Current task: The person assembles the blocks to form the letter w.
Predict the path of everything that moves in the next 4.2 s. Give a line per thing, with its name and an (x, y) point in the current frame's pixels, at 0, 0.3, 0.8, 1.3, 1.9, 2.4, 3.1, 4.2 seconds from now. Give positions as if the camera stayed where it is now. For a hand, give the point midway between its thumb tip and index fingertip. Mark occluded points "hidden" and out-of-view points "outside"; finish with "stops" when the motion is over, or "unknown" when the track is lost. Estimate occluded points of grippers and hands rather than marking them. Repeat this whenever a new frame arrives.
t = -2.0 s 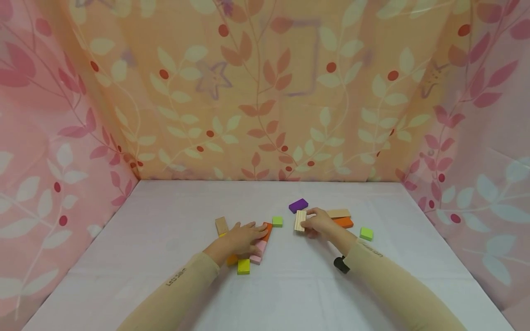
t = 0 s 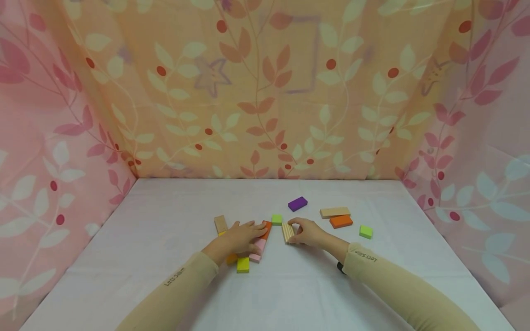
purple block: (297, 203) (297, 203) (297, 203) (297, 203) (297, 204) (296, 203) (302, 210) (298, 247)
right hand: (287, 233) (287, 233) (287, 232) (292, 221) (300, 200) (296, 203) (300, 210) (296, 244)

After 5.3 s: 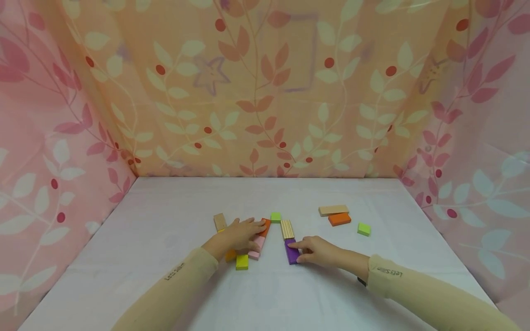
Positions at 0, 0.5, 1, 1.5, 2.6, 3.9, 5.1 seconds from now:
light green square block: (364, 229) (364, 229) (364, 229) (364, 229) (347, 234) (313, 266) (307, 266)
left hand: (263, 240) (264, 240) (268, 239) (293, 237) stops
right hand: (291, 255) (290, 253) (307, 242) (348, 216) (344, 234) (310, 266) (304, 266)

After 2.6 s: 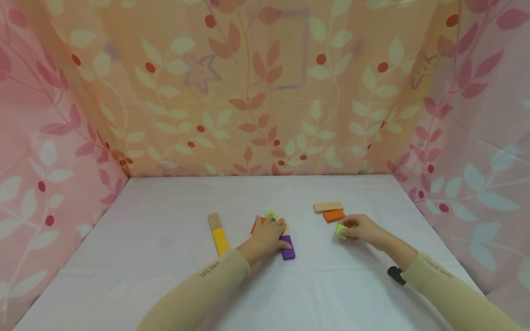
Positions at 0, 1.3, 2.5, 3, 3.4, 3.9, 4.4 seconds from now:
light green square block: (341, 231) (308, 263) (302, 263) stops
right hand: (339, 231) (305, 264) (299, 264) (305, 251) (326, 226) (340, 210) (338, 214)

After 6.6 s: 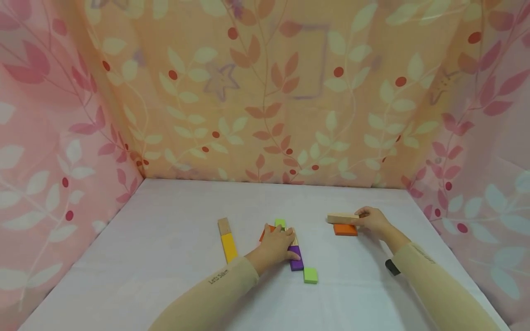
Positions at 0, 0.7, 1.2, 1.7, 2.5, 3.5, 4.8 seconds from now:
plain long wooden block: (343, 219) (340, 225) (331, 249) (325, 251) stops
right hand: (353, 221) (349, 214) (335, 236) (327, 250) (326, 252) (347, 227) (351, 217)

